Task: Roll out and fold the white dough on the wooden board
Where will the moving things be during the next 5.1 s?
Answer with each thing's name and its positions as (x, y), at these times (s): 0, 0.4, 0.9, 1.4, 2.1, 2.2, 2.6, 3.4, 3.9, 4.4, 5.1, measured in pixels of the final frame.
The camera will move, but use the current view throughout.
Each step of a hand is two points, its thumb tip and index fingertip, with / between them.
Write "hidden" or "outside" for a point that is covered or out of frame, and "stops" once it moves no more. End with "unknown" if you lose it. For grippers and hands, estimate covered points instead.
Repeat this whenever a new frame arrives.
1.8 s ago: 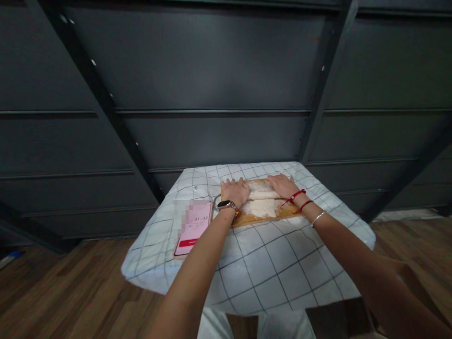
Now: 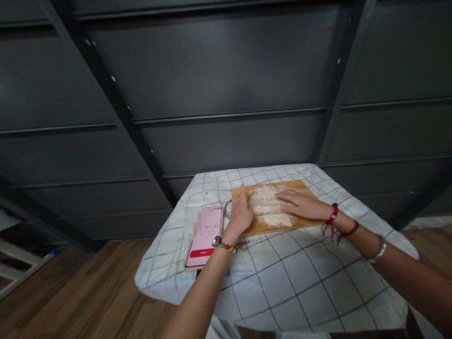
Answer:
left hand: (247, 209)/(241, 186) (247, 210)/(241, 190) (248, 211)/(242, 192) (247, 211)/(243, 191) (247, 213)/(243, 191) (247, 213)/(243, 191) (247, 211)/(246, 189) (258, 193)/(251, 181) (257, 188)/(252, 178) (258, 191)/(252, 179) (250, 197)/(246, 180)
right hand: (278, 209)/(272, 198) (257, 212)/(257, 211) (258, 219)/(258, 215) (259, 215)/(255, 211) (274, 195)/(265, 194) (278, 195)/(268, 197) (282, 189)/(275, 190) (275, 188)/(268, 187) (276, 186)/(270, 184) (276, 184)/(273, 187) (270, 218)/(263, 206)

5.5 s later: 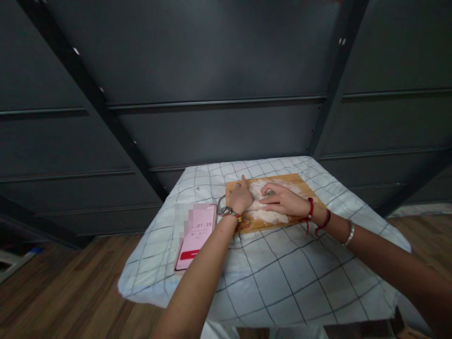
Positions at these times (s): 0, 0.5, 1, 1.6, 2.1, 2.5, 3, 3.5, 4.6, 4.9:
left hand: (248, 195)/(242, 176) (249, 196)/(242, 177) (249, 195)/(244, 177) (248, 194)/(243, 177) (247, 190)/(243, 176) (246, 187)/(243, 176) (245, 185)/(243, 175) (244, 183)/(242, 174) stops
right hand: (264, 210)/(260, 209) (266, 215)/(261, 213) (268, 208)/(259, 200) (279, 186)/(276, 198) (275, 214)/(264, 206) (275, 215)/(266, 211) (276, 214)/(266, 208) (277, 216)/(269, 213) (266, 213)/(259, 210) (268, 212)/(259, 208)

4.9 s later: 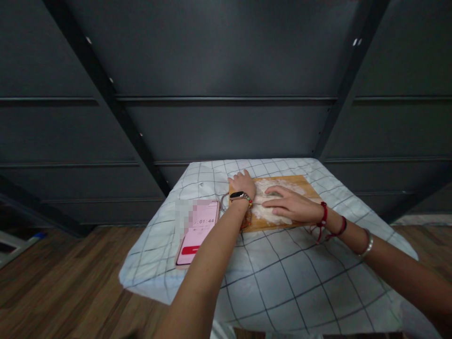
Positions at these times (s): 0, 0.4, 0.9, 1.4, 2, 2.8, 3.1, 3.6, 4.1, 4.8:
floured wooden rolling pin: (272, 200) (272, 199) (272, 199) (272, 199) (272, 199) (272, 195) (272, 192) (272, 199) (270, 191) (272, 199)
right hand: (271, 212)/(262, 207) (270, 214)/(263, 210) (269, 214)/(264, 210) (271, 214)/(266, 211) (282, 203)/(277, 197) (279, 179)/(282, 181) (276, 172)/(278, 174) (279, 186)/(273, 181) unknown

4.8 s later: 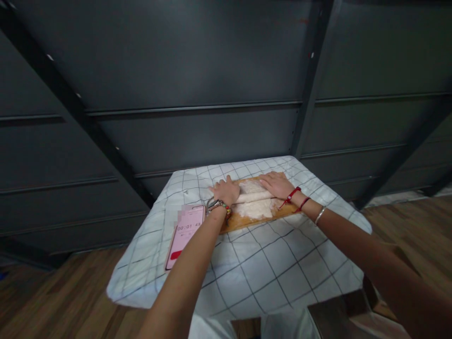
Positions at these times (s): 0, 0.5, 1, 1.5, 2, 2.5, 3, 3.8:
floured wooden rolling pin: (255, 197) (257, 204) (255, 196) (255, 199) (255, 199) (255, 199) (256, 199) (259, 205)
left hand: (234, 184)/(229, 178) (239, 195)/(236, 184) (237, 184)/(233, 175) (237, 190)/(232, 179) (237, 190)/(233, 180) (238, 189)/(233, 179) (237, 190)/(234, 181) (239, 201)/(235, 187)
right hand: (260, 182)/(259, 178) (267, 200)/(265, 193) unknown

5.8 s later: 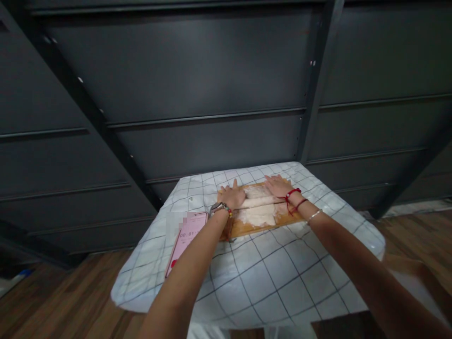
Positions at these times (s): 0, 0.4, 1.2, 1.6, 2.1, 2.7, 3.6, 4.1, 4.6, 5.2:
floured wooden rolling pin: (261, 202) (263, 211) (259, 203) (260, 201) (259, 204) (264, 214) (265, 220) (264, 201) (259, 199) (260, 202)

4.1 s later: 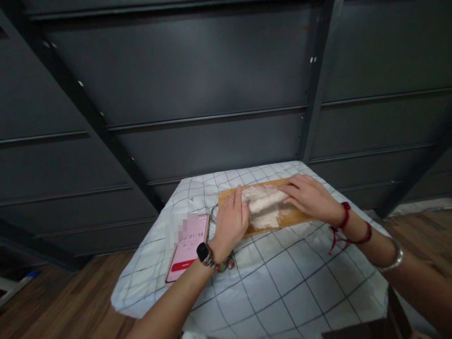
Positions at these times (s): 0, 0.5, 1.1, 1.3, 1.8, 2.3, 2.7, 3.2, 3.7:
floured wooden rolling pin: (266, 202) (261, 200) (262, 203) (260, 197) (257, 194) (259, 194) (260, 195) (257, 191) (263, 195)
left hand: (244, 203)/(240, 187) (240, 188)/(235, 178) (242, 196)/(239, 186) (237, 185)/(230, 176) (234, 182)/(227, 176) (238, 180)/(237, 175) (245, 191)/(245, 179) (241, 181)/(239, 172) (248, 184)/(248, 179)
right hand: (283, 199)/(277, 192) (269, 190)/(266, 187) (273, 201)/(270, 200) unknown

